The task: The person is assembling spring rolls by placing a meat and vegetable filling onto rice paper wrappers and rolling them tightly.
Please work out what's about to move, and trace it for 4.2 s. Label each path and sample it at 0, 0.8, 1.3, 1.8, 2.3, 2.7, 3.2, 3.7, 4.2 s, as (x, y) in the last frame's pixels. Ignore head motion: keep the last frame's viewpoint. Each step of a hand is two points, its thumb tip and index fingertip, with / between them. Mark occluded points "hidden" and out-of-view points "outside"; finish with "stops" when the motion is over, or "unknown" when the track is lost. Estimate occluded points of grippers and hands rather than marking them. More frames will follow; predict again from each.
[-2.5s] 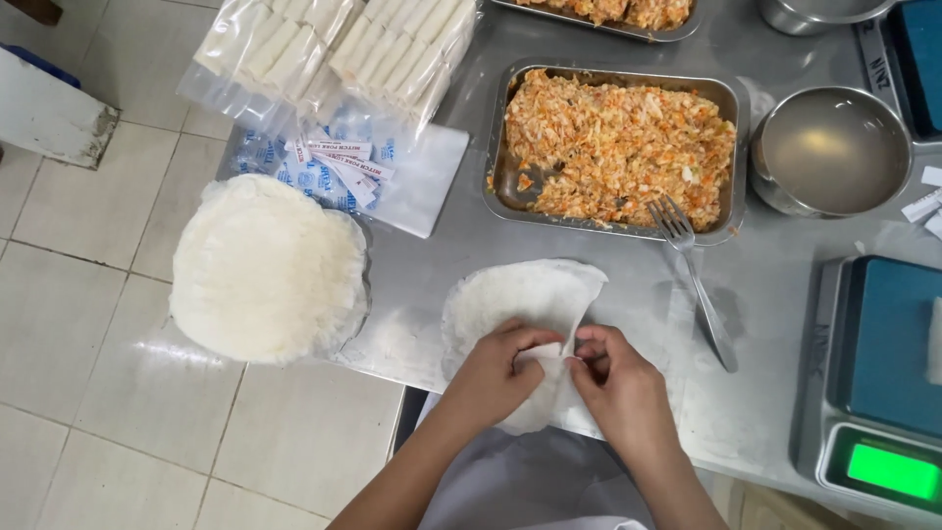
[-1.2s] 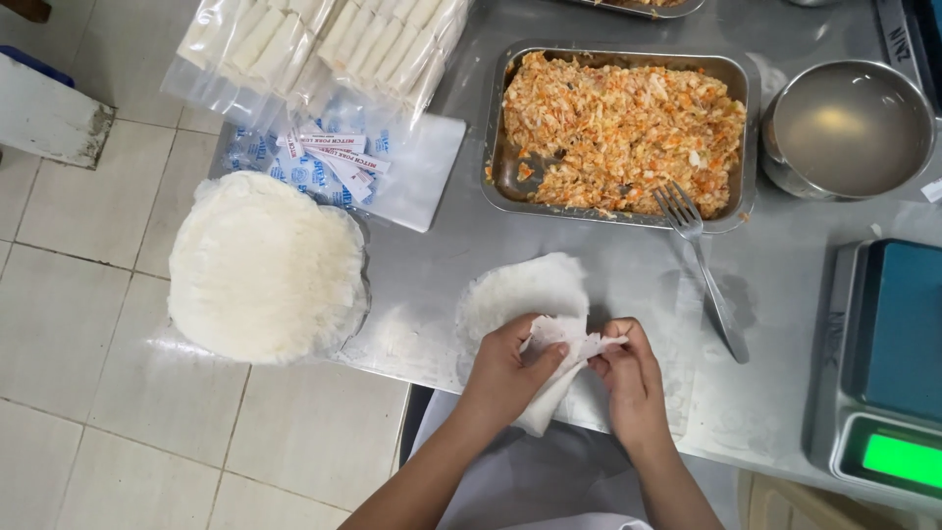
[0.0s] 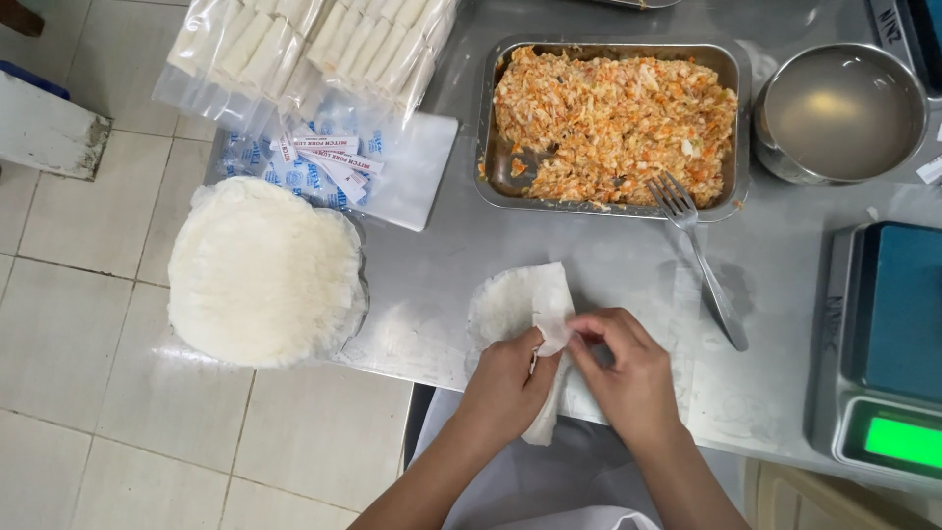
thin white spring roll wrapper: (539, 327) (548, 332) (585, 356) (628, 357) (631, 346) (649, 339) (630, 363) (631, 313) (542, 287)
thin white spring roll wrapper: (518, 317) (528, 322) (560, 354) (588, 358) (581, 343) (561, 348) (470, 356) (335, 293) (338, 289)
left hand: (551, 353)/(539, 369) (558, 348)/(573, 320) (541, 319)/(567, 325) (547, 302)/(574, 315) (565, 346)/(550, 342) (503, 318)/(510, 313) (382, 326)/(412, 307) (295, 282)/(256, 238) (488, 292)/(507, 264)
right hand: (573, 342)/(570, 323) (571, 338)/(596, 341) (600, 314)/(591, 319) (678, 311)/(677, 324) (678, 315)/(666, 332) (710, 316)/(705, 337) (718, 322)/(715, 339) (716, 331)/(656, 290) (624, 401)/(601, 376)

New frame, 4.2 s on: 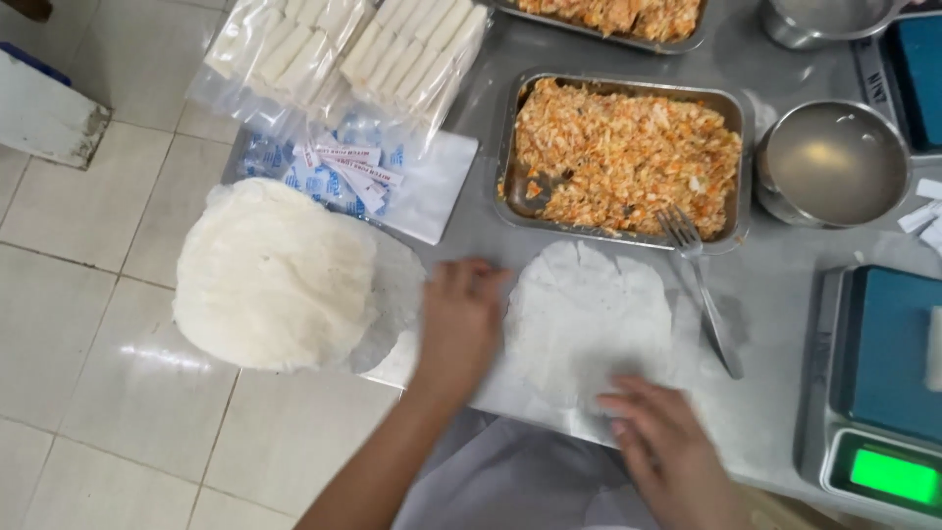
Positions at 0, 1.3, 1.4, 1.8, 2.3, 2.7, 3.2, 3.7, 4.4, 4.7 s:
thin white spring roll wrapper: (589, 324) (589, 324) (589, 324) (589, 324) (541, 308) (553, 329) (534, 320) (532, 325) (563, 317) (571, 314)
metal fork: (702, 287) (609, 227) (592, 234) (603, 337) (569, 265) (695, 288) stops
portion of orange filling: hidden (542, 212) (538, 223) (545, 328) (545, 344) hidden hidden hidden hidden hidden
left hand: (498, 305)/(518, 279) (512, 221)/(496, 197) (505, 224)/(491, 199) (532, 382)/(530, 362) (532, 379)/(530, 375) (533, 359)/(523, 368) (532, 370)/(529, 363) (474, 355)/(484, 343) (535, 360)/(568, 330) (556, 372)/(567, 354)
right hand: (626, 418)/(604, 393) (637, 267)/(596, 221) (638, 266)/(600, 228) (652, 383)/(620, 343) (613, 311)/(595, 274) (693, 325)/(691, 300) (544, 383)/(538, 364) (507, 359)/(499, 343) (569, 368)/(572, 363) (613, 365)/(642, 290)

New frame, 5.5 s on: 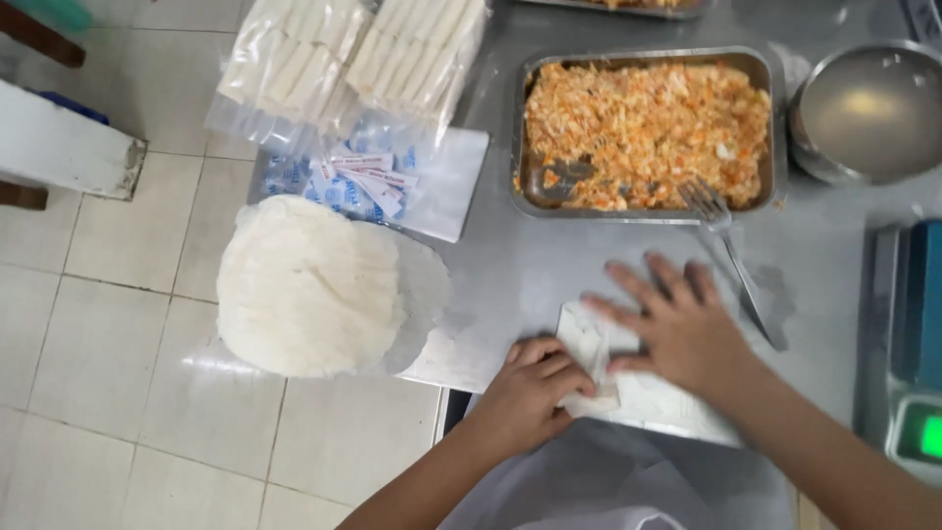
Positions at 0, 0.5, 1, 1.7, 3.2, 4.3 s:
thin white spring roll wrapper: (589, 356) (588, 353) (584, 363) (576, 346) (593, 342) outside
thin white spring roll wrapper: (374, 299) (374, 299) (374, 299) (374, 299) (374, 299) (618, 355)
left hand: (568, 414)/(586, 399) (574, 381)/(572, 367) (574, 387)/(568, 361) (571, 365)/(575, 342) (594, 357)/(595, 326) (562, 395)/(571, 379)
right hand: (602, 387)/(586, 305) (597, 389)/(590, 368) (595, 388)/(602, 354) (597, 366)/(591, 334) (618, 362)/(605, 326) outside

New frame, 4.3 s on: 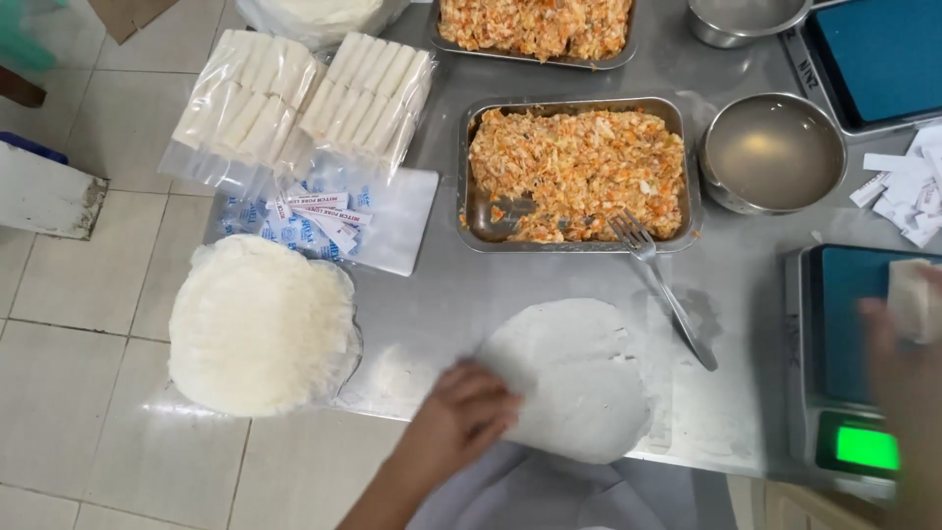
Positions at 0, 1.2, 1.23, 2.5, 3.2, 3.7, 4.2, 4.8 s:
thin white spring roll wrapper: (564, 380) (539, 335) (539, 335) (526, 313) (525, 329) (550, 327) (541, 323) (547, 371)
metal fork: (664, 290) (593, 284) (593, 302) (677, 255) stops
left hand: (513, 419)/(522, 403) (461, 262)/(446, 241) (456, 276)/(446, 261) (527, 353)/(531, 335) (482, 361)/(479, 359) (502, 374)/(550, 362) (549, 373)/(566, 335) (529, 412)/(546, 404)
right hand: (868, 304)/(912, 278) (650, 319)/(601, 283) (644, 338)/(599, 301) (546, 367)/(533, 351) (495, 376)/(487, 369) (584, 384)/(586, 347) (546, 382)/(585, 301) (661, 354)/(669, 281)

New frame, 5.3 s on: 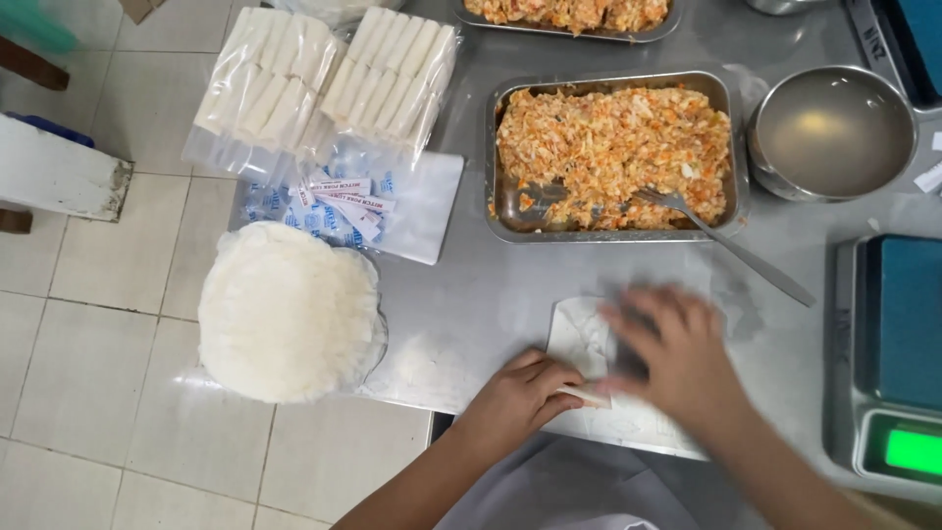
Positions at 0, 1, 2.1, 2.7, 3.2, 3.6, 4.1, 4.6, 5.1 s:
thin white spring roll wrapper: (583, 353) (585, 332) outside hidden hidden hidden outside stops
thin stack of round wrappers: hidden hidden hidden (313, 296) (277, 307) (539, 350) (549, 357) stops
left hand: (579, 401)/(577, 384) (562, 346)/(567, 325) (637, 378)/(631, 363) (413, 340)/(383, 318) (350, 303)/(346, 300) (590, 367)/(587, 372) (608, 367)/(585, 360) (601, 347)/(594, 352) (595, 360)/(606, 336)
right hand: (598, 391)/(604, 309) (599, 356)/(599, 330) (917, 324)/outside unknown

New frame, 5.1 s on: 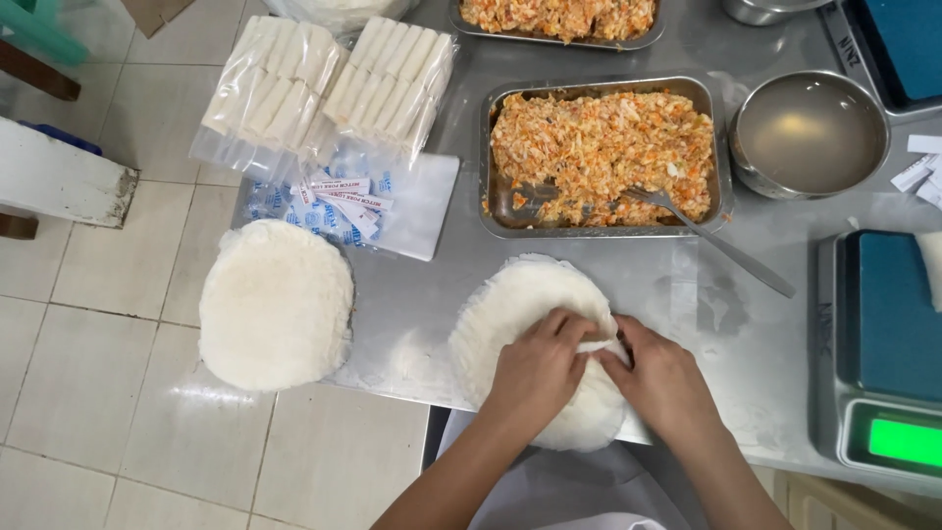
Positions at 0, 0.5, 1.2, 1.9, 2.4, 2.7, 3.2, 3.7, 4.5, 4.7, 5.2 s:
thin stack of round wrappers: (537, 350) (546, 340) (566, 354) (523, 346) (542, 353) (544, 352) (535, 325) (564, 330) (580, 327) (580, 332) (585, 341)
left hand: (582, 359)/(593, 336) (567, 332)/(579, 325) (575, 355)/(595, 328) (516, 323)/(522, 322) (532, 343)/(538, 352) (535, 340)/(540, 332) (554, 378)/(540, 363) (573, 364)/(577, 353) (643, 395)/(626, 378) (626, 374)/(623, 380) (625, 375)/(593, 386)
right hand: (603, 360)/(607, 331) (600, 398)/(588, 363) (607, 347)/(623, 330) (541, 338)/(552, 315) (572, 328)/(578, 322) (568, 342)/(569, 336) (558, 367)/(565, 371) (589, 372)/(599, 358) (663, 386)/(671, 343) (658, 394)/(667, 350) (633, 381)/(640, 369)

